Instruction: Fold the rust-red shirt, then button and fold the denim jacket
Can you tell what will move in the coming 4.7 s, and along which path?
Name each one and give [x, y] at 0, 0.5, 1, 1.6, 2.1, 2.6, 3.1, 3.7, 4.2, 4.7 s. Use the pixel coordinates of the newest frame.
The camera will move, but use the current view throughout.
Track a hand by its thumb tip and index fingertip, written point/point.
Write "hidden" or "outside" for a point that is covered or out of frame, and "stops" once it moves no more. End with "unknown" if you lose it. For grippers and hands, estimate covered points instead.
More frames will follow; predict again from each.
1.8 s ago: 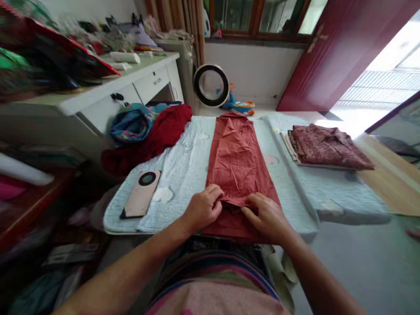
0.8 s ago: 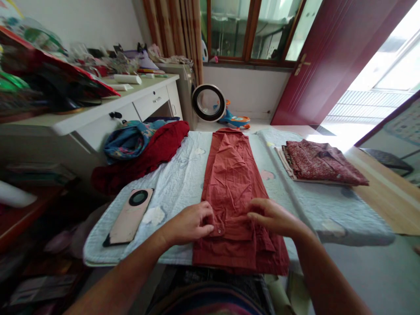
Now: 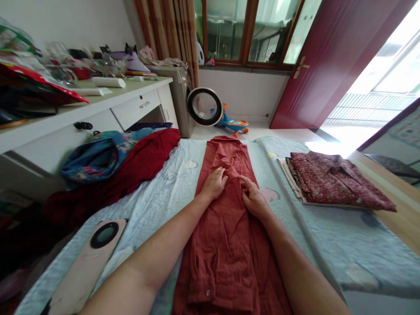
left hand: [227, 175]/[226, 168] [227, 175]/[226, 168] [228, 175]/[227, 167] [229, 177]/[227, 168] [230, 177]/[227, 168] [230, 178]/[226, 168] [231, 180]/[227, 170] [232, 183]/[226, 171] [227, 179]/[224, 169] [225, 178]/[219, 169]
right hand: [243, 193]/[237, 177] [240, 186]/[237, 177] [238, 179]/[237, 174] [249, 186]/[244, 176] [248, 182]/[241, 179] [248, 182]/[243, 180] [253, 185]/[246, 181] [257, 188]/[250, 185] [229, 192]/[235, 178] [228, 180]/[227, 168]

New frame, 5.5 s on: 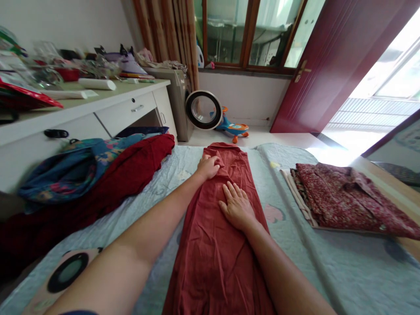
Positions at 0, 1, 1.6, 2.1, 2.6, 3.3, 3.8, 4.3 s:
rust-red shirt: [222, 233] [221, 227] stops
left hand: [217, 166]/[219, 161] [212, 152]/[211, 148] [219, 158]/[221, 154] [216, 155]/[215, 149] [218, 163]/[221, 157] [222, 168]/[224, 169] [218, 156]/[217, 147] [223, 168]/[221, 160]

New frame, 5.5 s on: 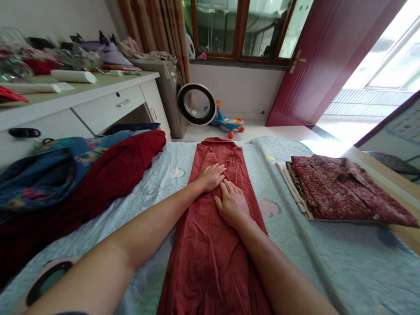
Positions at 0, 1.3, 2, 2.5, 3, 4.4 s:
rust-red shirt: [217, 227] [222, 231] [223, 234] [222, 240] [221, 240] [220, 247]
left hand: [224, 175]/[227, 169] [228, 188]/[221, 174] [229, 188]/[225, 175] [218, 177]/[215, 169] [220, 178]/[223, 174] [224, 177]/[224, 171]
right hand: [216, 197]/[220, 183] [229, 176]/[228, 169] [232, 180]/[229, 166] [230, 196]/[226, 184] [214, 208]/[219, 188] [203, 224]/[208, 201]

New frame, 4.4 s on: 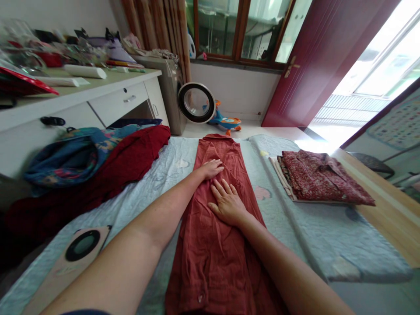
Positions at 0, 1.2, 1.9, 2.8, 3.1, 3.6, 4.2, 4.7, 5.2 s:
rust-red shirt: [220, 224] [221, 227] [220, 228] [223, 231] stops
left hand: [224, 168]/[223, 163] [237, 182]/[236, 174] [239, 185]/[236, 174] [235, 182]/[236, 174] [229, 182]/[231, 173] [217, 207]/[217, 192] [223, 238]/[221, 234] [231, 219]/[232, 203] [234, 229]/[235, 206]
right hand: [207, 204]/[210, 186] [248, 185]/[241, 182] [254, 184]/[250, 181] [235, 223]/[238, 201] [246, 233]/[242, 221] [218, 246]/[220, 219] [237, 244]/[228, 238] [240, 239]/[238, 245] [245, 239]/[237, 228]

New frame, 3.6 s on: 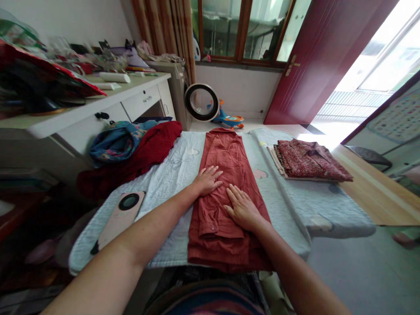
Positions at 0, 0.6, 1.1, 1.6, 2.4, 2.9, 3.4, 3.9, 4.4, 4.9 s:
left hand: [222, 183]/[222, 173] [228, 199]/[226, 199] [234, 190]/[235, 180] [236, 197]/[237, 182] [240, 195]/[240, 183] [242, 203]/[240, 183] [242, 200]/[239, 182] unknown
right hand: [224, 207]/[225, 190] [238, 204]/[231, 200] [240, 200]/[239, 204] [244, 200]/[239, 194] [248, 202]/[242, 199] [243, 192]/[241, 184] [239, 200]/[245, 182] [240, 218]/[233, 206] [235, 235]/[234, 239] [230, 236]/[221, 234]

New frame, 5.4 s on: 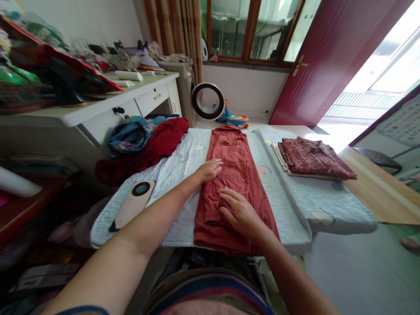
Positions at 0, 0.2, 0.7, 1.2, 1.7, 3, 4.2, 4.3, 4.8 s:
left hand: [222, 169]/[225, 165] [220, 177]/[221, 168] [214, 180]/[218, 173] [212, 185]/[213, 185] [219, 190]/[215, 186] [221, 186]/[222, 179] [216, 182]/[215, 183] [215, 181]/[214, 182] [214, 183]/[216, 168]
right hand: [223, 209]/[217, 198] [208, 220]/[207, 203] [221, 198]/[217, 202] [221, 172]/[216, 170] [223, 171]/[216, 170] [218, 167]/[219, 166] [216, 171]/[215, 163] [214, 174]/[214, 164] [217, 168]/[214, 165]

